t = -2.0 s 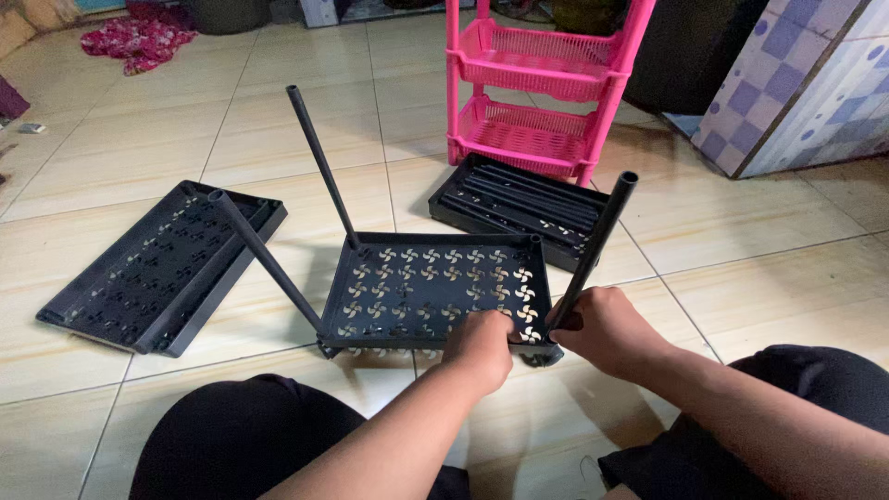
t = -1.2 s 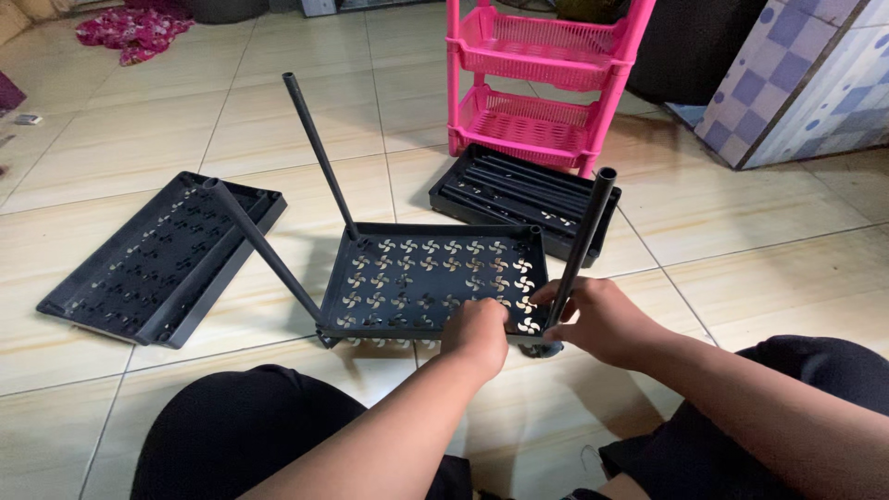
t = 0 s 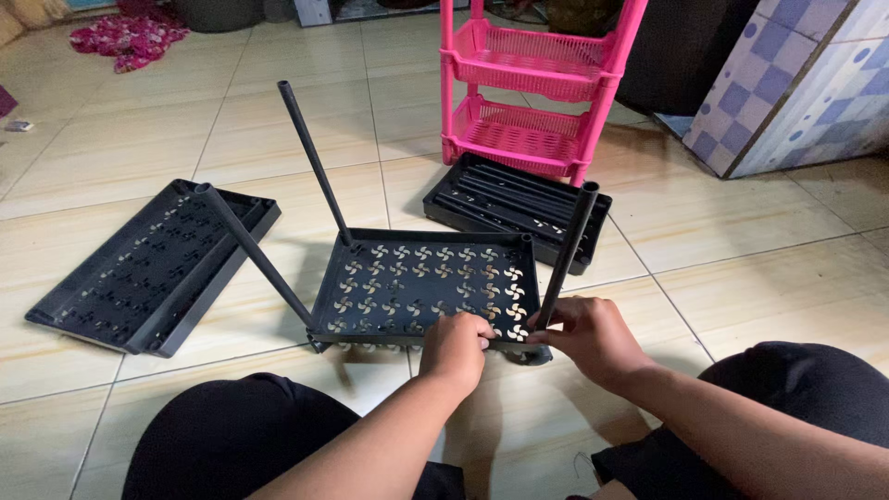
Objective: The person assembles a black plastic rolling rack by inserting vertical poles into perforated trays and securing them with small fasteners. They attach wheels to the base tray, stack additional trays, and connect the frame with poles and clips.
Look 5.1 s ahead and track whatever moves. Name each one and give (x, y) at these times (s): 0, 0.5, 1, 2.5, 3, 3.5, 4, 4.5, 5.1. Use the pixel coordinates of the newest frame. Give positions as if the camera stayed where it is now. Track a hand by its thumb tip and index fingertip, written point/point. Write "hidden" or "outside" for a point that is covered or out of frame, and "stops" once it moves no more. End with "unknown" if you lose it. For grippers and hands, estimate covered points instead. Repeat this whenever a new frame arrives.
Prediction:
left hand: (477, 342)/(493, 337) (475, 341)/(492, 335) (475, 342)/(493, 337) (476, 340)/(493, 338) (479, 342)/(492, 340) (478, 339)/(491, 338) (476, 340)/(489, 338) (475, 340)/(489, 337) (569, 309)/(546, 281)
right hand: (532, 341)/(533, 327) (543, 334)/(534, 319) (537, 343)/(528, 321) (537, 334)/(538, 321) (543, 336)/(537, 311) (534, 332)/(538, 315) (534, 332)/(530, 320) (527, 330)/(531, 315) (552, 353)/(560, 318)

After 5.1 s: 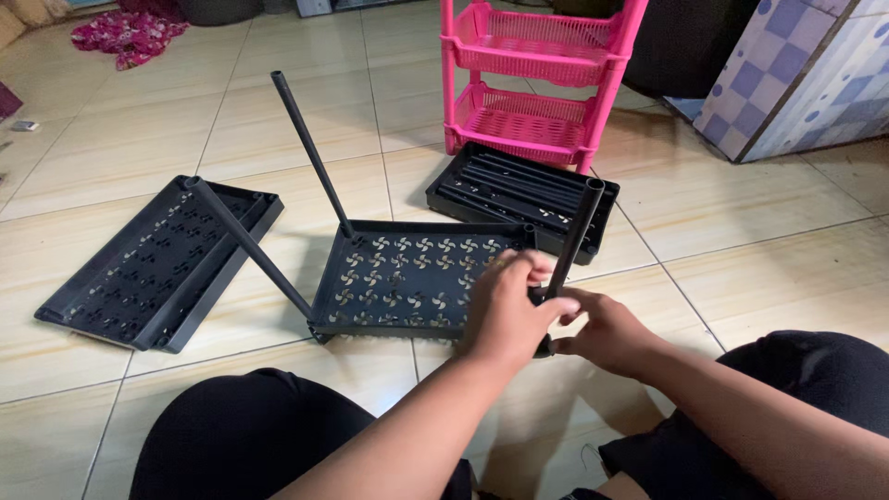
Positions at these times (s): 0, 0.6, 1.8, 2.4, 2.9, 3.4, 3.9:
black wheeled base tray: (424, 279) (428, 246) (375, 239) (391, 254) (410, 288) stops
black plastic pole: (572, 243) (505, 241) (301, 257) (328, 288) (356, 331) stops
black plastic pole: hidden hidden (503, 206) (570, 161) (574, 238) (525, 244) (532, 240)
left hand: (571, 304)/(547, 276) (508, 277)/(507, 271) (444, 284)/(442, 268) (455, 310)/(470, 295) (480, 346)/(498, 331) (481, 342)/(492, 331) (486, 339)/(492, 334)
right hand: (555, 348)/(563, 314) (521, 352)/(502, 301) (556, 240)/(550, 233) (537, 247)/(537, 239) (517, 322)/(514, 309) (504, 323)/(517, 314) (505, 315)/(500, 300)

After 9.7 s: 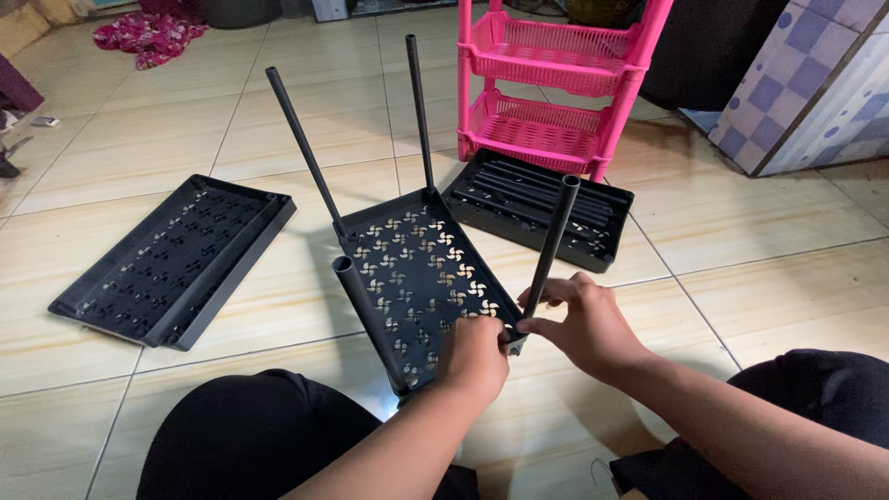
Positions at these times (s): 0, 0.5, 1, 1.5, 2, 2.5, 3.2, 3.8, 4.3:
black plastic pole: (372, 326) (382, 329) (449, 314) (432, 297) stops
black plastic pole: (549, 250) (559, 249) (585, 221) (553, 221) stops
black perforated tray: (157, 258) (157, 258) (157, 258) (157, 258) (157, 258) (157, 258) (157, 258) (137, 266) (194, 278)
black perforated tray: (233, 271) (233, 271) (233, 271) (233, 271) (233, 271) (233, 271) (233, 271) (229, 237) (194, 293)
left hand: (500, 349)/(504, 344) (494, 350)/(503, 352) (527, 335)/(532, 333) (535, 350)/(526, 355) (453, 372)/(451, 386) (303, 297)/(305, 310) (194, 293)/(208, 304) (172, 316)/(168, 306) (269, 300)/(264, 300)
right hand: (521, 325)/(525, 304) (529, 329)/(528, 314) (551, 301)/(563, 268) (540, 372)/(533, 389) (452, 396)/(446, 415) (308, 325)/(306, 335) (200, 302)/(217, 306) (200, 292)/(210, 290) (288, 331)/(298, 325)

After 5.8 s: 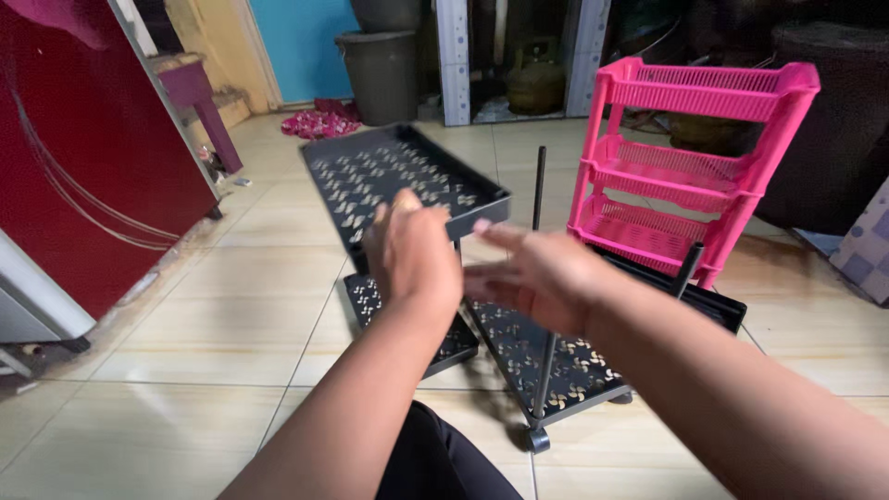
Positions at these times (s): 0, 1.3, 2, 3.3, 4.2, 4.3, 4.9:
black plastic pole: (545, 364) (545, 346) (547, 348) (509, 354) hidden hidden hidden
black plastic pole: (682, 278) (682, 278) (682, 278) (682, 278) (621, 333) (621, 328) (632, 331)
black perforated tray: (400, 183) (577, 181) (578, 196) (562, 203) (559, 197) (560, 192) (567, 194)
left hand: (435, 220)/(436, 217) (515, 244)/(566, 273) (549, 243)/(563, 283) (496, 240)/(520, 292) (627, 248)/(626, 233) stops
right hand: (484, 224)/(467, 243) (658, 195)/(638, 208) (654, 222)/(638, 231) (734, 223)/(707, 256) (649, 252)/(611, 253) (649, 251)/(611, 253) (650, 257)/(615, 259)

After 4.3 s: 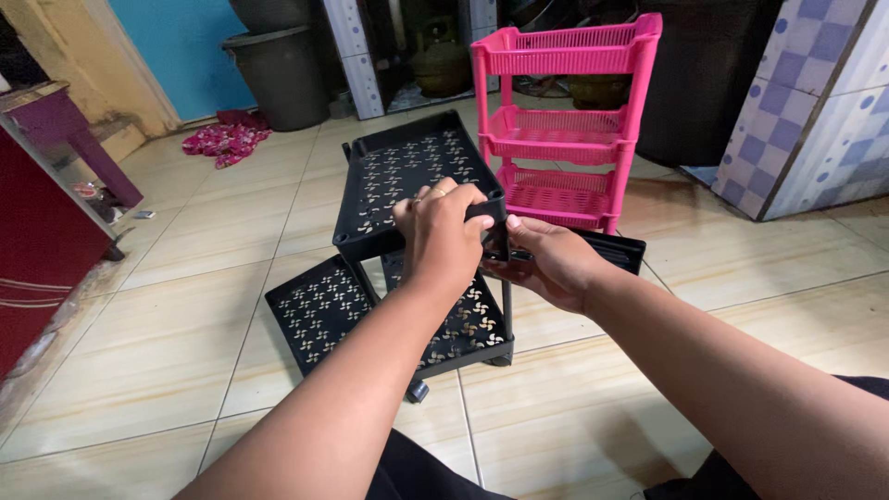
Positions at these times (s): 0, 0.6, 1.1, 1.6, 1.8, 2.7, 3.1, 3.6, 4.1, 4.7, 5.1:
black wheeled base tray: (453, 317) (453, 317) (453, 317) (453, 317) (445, 327) (373, 328) (430, 341) (488, 356) (487, 357) (473, 337) (469, 343)
black plastic pole: (506, 296) (510, 297) (510, 297) (505, 294) (496, 306) (358, 344) (300, 360) (337, 306) (338, 310) (324, 305) (319, 311)
black perforated tray: (415, 178) (421, 179) (421, 179) (419, 176) (414, 180) (331, 209) (403, 220) (463, 223) (457, 220) (430, 200) (424, 202)
left hand: (487, 220)/(484, 207) (486, 221)/(487, 205) (485, 225)/(488, 212) (497, 232)/(491, 218) (505, 236)/(468, 232) (244, 272)/(268, 267) (266, 269)/(284, 273) (473, 265)/(477, 227) (581, 293)/(561, 282) (553, 232)/(536, 228) (554, 232)/(538, 228)
right hand: (515, 219)/(485, 227) (515, 225)/(487, 232) (526, 195)/(485, 231) (497, 196)/(487, 236) (509, 201)/(468, 253) (523, 258)/(512, 272) (561, 184)/(521, 224) (629, 220)/(566, 251) (604, 275)/(594, 291) (561, 245)/(552, 262) (553, 250)/(545, 267)

